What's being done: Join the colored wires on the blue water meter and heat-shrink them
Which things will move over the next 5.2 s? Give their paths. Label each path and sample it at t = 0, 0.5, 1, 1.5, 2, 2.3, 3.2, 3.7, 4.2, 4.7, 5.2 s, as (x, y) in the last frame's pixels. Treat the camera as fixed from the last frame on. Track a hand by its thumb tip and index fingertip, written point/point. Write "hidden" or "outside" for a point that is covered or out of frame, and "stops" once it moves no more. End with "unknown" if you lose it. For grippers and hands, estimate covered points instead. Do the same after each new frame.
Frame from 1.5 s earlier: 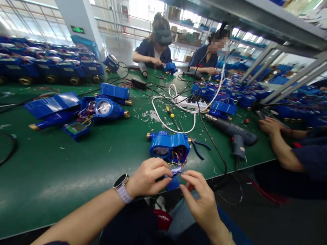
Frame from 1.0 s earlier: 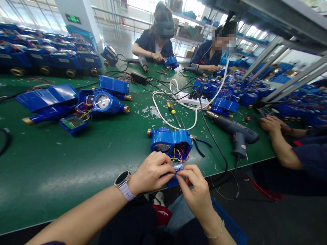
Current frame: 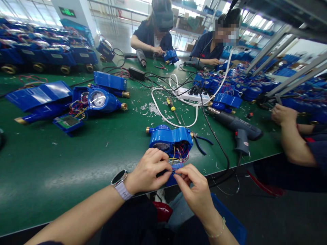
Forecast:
right hand: (177, 175)/(174, 176) (176, 170)/(176, 176) (189, 165)/(188, 177) (175, 169)/(172, 172) (176, 169)/(175, 165) (176, 168)/(172, 170) (176, 169)/(174, 175) (175, 171)/(172, 173) (176, 171)/(173, 176) (178, 169)/(176, 175) (181, 168)/(178, 175)

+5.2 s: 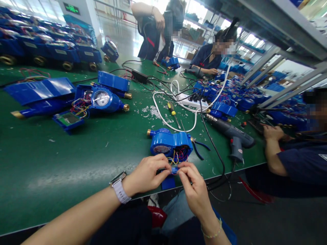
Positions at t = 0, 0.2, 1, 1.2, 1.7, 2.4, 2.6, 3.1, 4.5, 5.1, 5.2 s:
right hand: (181, 171)/(178, 178) (182, 170)/(178, 176) (179, 171)/(174, 173) (176, 173)/(174, 176) (179, 171)/(177, 171) (175, 173)/(174, 174) (176, 171)/(174, 176) stops

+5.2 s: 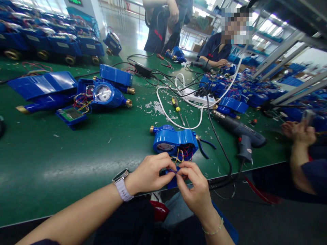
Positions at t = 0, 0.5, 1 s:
left hand: (172, 171)/(174, 172) (170, 164)/(171, 167) (173, 168)/(174, 171)
right hand: (180, 173)/(178, 176) (185, 173)/(186, 170) (180, 169)/(178, 173)

